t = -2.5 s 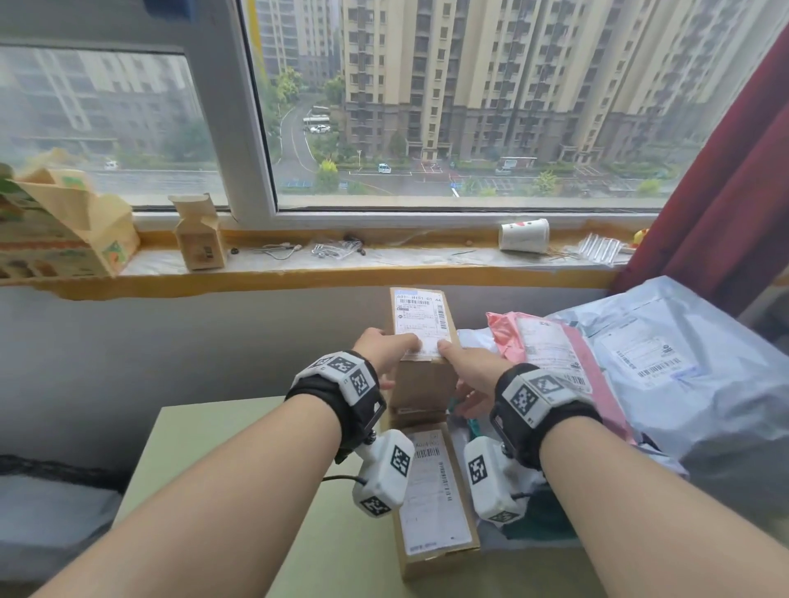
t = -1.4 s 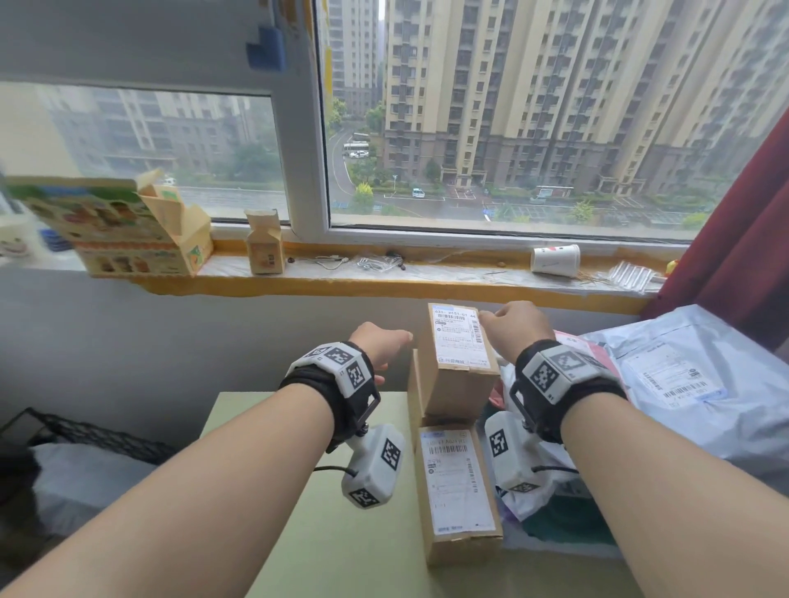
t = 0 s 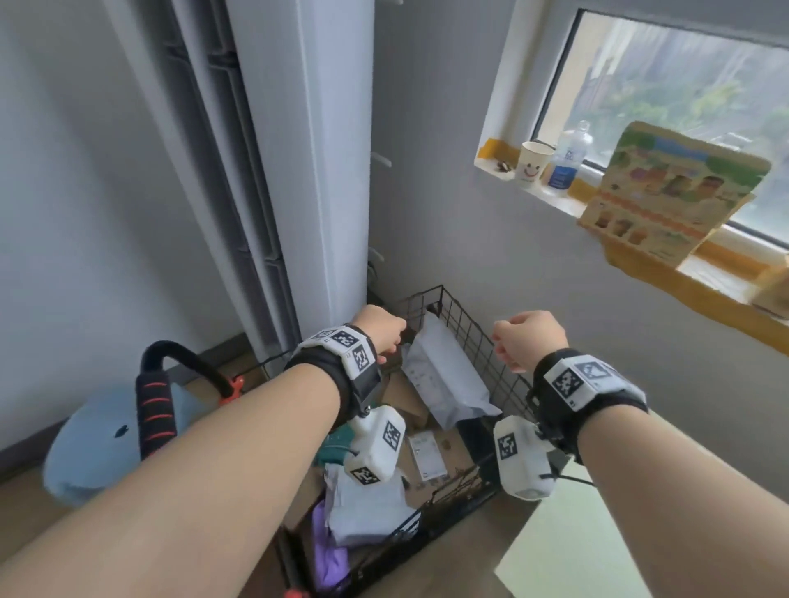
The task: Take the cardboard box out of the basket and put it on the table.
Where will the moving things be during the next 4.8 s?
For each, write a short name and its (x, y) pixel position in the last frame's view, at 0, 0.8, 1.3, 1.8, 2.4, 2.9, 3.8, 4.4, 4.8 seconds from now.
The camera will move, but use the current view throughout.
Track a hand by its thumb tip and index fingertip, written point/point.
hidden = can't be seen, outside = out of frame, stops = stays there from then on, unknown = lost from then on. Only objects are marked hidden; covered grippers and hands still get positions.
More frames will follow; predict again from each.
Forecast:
wider cardboard box with white label: (404, 397) (404, 397) (404, 397) (404, 397) (403, 406) (396, 422) (453, 317) (651, 360) outside
left hand: (401, 325)/(402, 331) (338, 353)/(340, 353) (365, 385)/(366, 383) (386, 390)/(385, 391) (387, 395)/(378, 389) (377, 388)/(371, 395) (416, 288)/(407, 305) (626, 351)/(612, 345) outside
right hand: (501, 328)/(491, 344) (409, 356)/(406, 361) (419, 389)/(420, 397) (424, 409)/(427, 408) (418, 411)/(424, 421) (421, 409)/(427, 417) (487, 283)/(495, 305) (704, 334)/(694, 373) outside

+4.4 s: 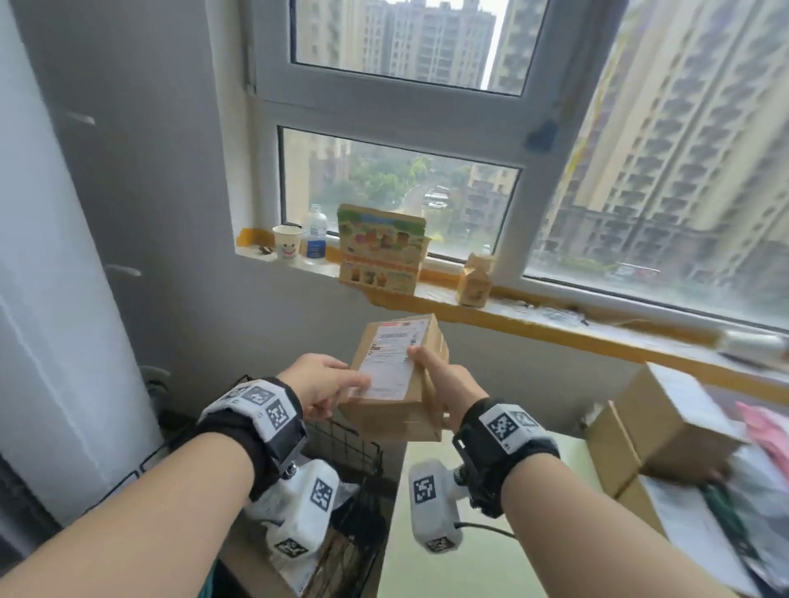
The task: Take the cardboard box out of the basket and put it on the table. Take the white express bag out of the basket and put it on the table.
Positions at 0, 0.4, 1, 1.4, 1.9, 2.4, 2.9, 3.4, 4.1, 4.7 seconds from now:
wider cardboard box with white label: (394, 375) (595, 431) (751, 530) (750, 527) (721, 510) stops
left hand: (369, 379)/(362, 378) (565, 396)/(554, 425) (712, 491)/(661, 491) (711, 492)/(674, 492) (718, 488)/(667, 481) (676, 441)/(645, 446) (559, 416)/(545, 425) (332, 419)/(326, 432) (52, 565)/(49, 576) (74, 590)/(75, 591)
right hand: (405, 346)/(422, 371) (612, 404)/(601, 422) (774, 519)/(759, 520) (766, 504)/(751, 506) (778, 482)/(766, 477) outside/(770, 445) (649, 392)/(634, 398) (431, 384)/(419, 390) (222, 467)/(213, 479) (204, 503)/(196, 512)

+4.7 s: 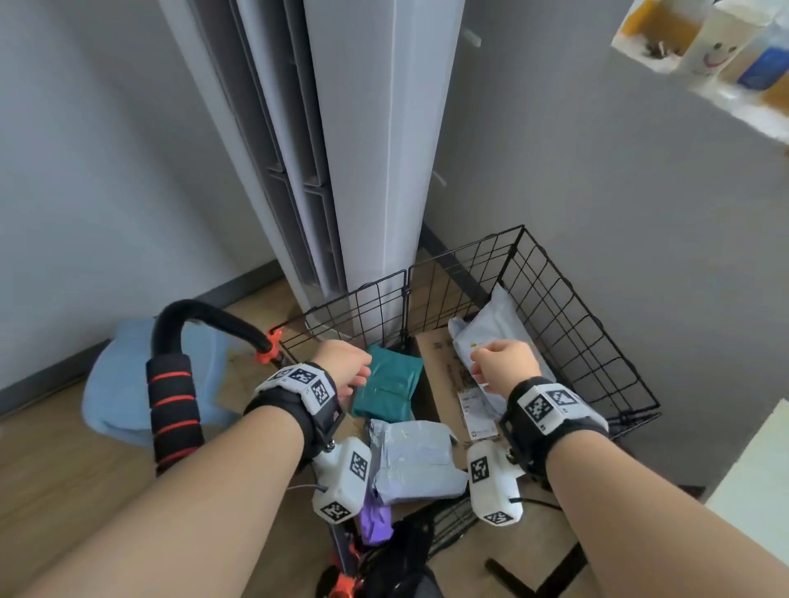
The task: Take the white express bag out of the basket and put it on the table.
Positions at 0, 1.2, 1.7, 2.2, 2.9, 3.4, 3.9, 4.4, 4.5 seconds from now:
small white express bag: (414, 460) (396, 460) (405, 456) (435, 390) (630, 343) outside outside outside outside
left hand: (367, 360)/(370, 365) (378, 428)/(378, 419) (393, 426)/(391, 424) (434, 386)/(431, 382) (611, 301)/(607, 298) outside outside outside outside
right hand: (475, 355)/(468, 360) (388, 424)/(387, 415) (403, 426)/(401, 420) (433, 411)/(453, 386) (590, 374)/(625, 358) outside outside outside outside

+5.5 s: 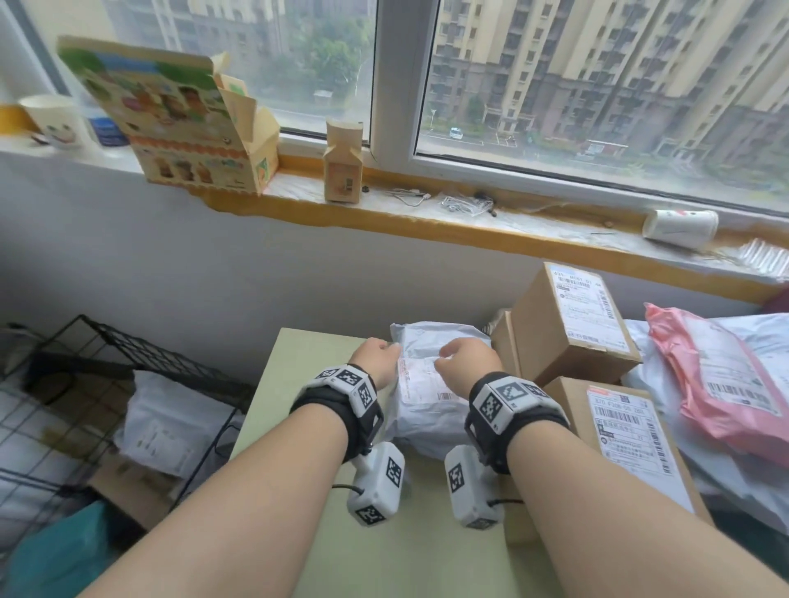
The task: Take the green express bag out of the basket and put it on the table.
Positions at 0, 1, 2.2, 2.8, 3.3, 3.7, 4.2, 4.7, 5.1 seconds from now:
green express bag: (59, 552) (59, 552) (59, 552) (59, 552) (53, 560) (55, 563) (53, 517) outside outside
left hand: (393, 345)/(390, 363) outside/(25, 441) outside outside (7, 595)/outside (32, 581)/(24, 591) outside outside outside
right hand: (443, 359)/(438, 356) (125, 386)/(142, 389) outside (61, 530)/(74, 529) (55, 553)/(85, 535) (57, 547)/(59, 542) (50, 504)/(47, 496) outside outside

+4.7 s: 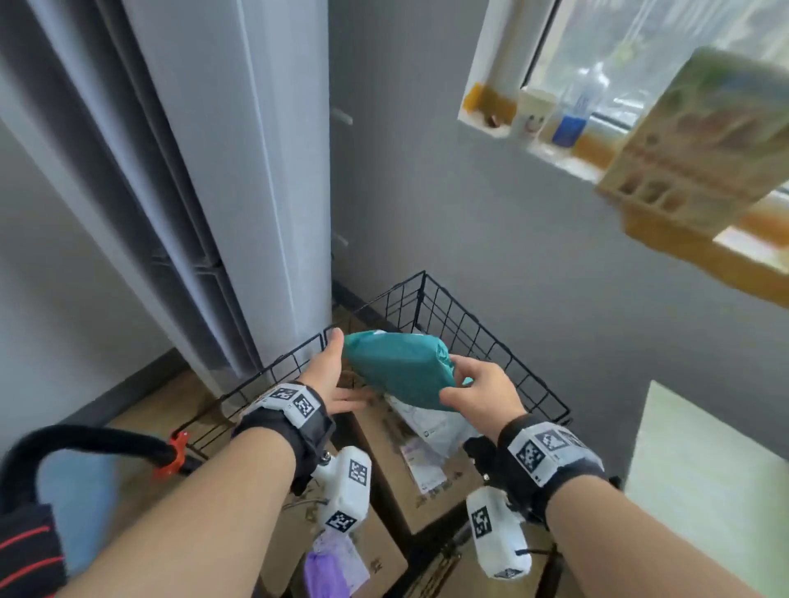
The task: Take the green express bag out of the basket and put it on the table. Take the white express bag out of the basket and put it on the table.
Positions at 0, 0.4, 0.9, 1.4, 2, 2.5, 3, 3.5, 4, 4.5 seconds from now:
green express bag: (399, 366) (487, 350) (713, 364) outside outside outside stops
left hand: (342, 327)/(345, 351) (452, 324)/(450, 333) (698, 389)/(652, 302) outside outside outside outside/(773, 442) (537, 420)/(538, 425) (375, 408)/(386, 411) (378, 382)/(386, 389)
right hand: (441, 397)/(458, 397) (572, 402)/(546, 384) outside outside outside outside outside (676, 428)/(649, 419) (523, 406)/(508, 400) (487, 387)/(478, 385)

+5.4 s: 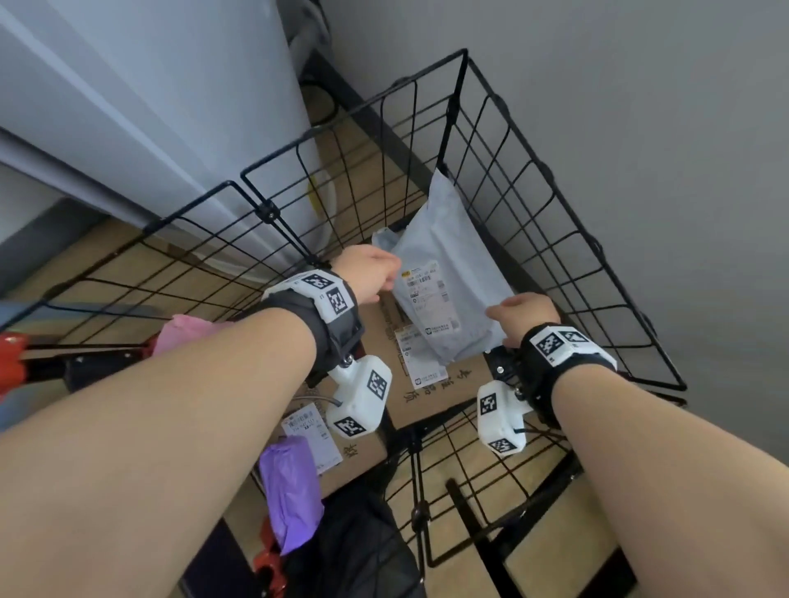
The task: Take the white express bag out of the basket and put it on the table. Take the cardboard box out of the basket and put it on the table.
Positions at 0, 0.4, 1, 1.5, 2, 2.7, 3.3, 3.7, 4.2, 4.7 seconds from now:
large white express bag: (446, 277) (441, 272) (429, 274) (433, 273) (501, 438) hidden hidden outside outside outside
left hand: (398, 259)/(402, 259) (398, 283)/(404, 284) (402, 291)/(406, 291) (404, 286)/(358, 202) (509, 513)/(577, 85) unknown
right hand: (485, 311)/(497, 307) (464, 328)/(496, 312) (457, 338)/(459, 340) (518, 281)/(524, 292) outside unknown

